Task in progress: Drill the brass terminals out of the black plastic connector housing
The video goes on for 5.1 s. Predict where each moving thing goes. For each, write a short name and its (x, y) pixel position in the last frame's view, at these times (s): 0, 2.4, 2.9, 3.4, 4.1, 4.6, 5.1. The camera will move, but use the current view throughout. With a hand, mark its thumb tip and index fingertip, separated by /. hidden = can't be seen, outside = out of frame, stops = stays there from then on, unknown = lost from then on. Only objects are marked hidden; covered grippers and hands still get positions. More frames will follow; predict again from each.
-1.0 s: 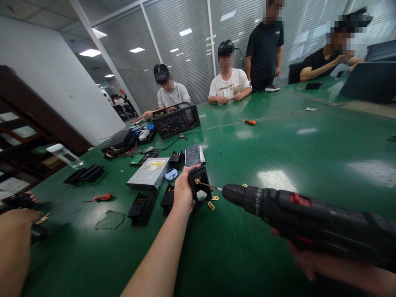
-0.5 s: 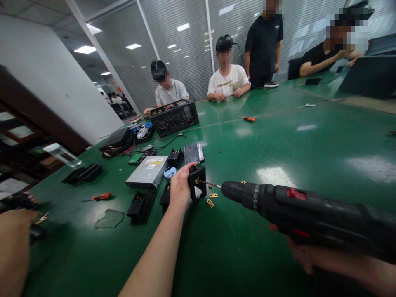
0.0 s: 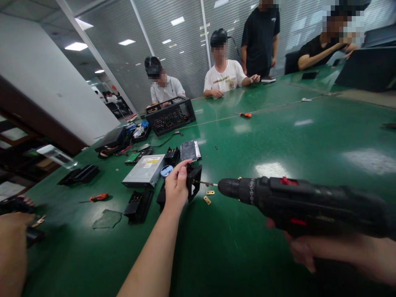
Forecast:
black and red cordless drill: (300, 205) (296, 197) (297, 196) (298, 207) (290, 204) (281, 199) (272, 194)
black plastic connector housing: (194, 181) hidden hidden (203, 183) (203, 185) (205, 186) (201, 184)
right hand: (285, 239)/(267, 227) (284, 228)/(263, 217) (285, 224)/(262, 215) (290, 248)/(268, 220) (279, 239)/(266, 226) unknown

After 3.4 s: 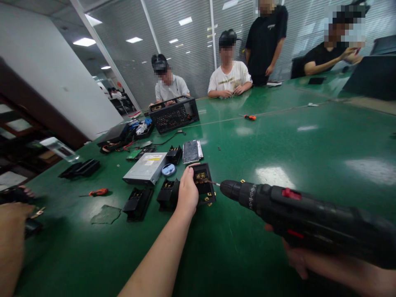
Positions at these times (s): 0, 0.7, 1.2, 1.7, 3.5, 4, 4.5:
black and red cordless drill: (300, 214) (292, 212) (282, 205) (274, 200) hidden (266, 202) (269, 205)
left hand: (191, 167)/(191, 166) (192, 168)/(200, 165) (201, 171)/(200, 175) (186, 161)/(196, 164) (193, 170)/(192, 174) unknown
right hand: (290, 257)/(268, 226) (279, 247)/(266, 232) unknown

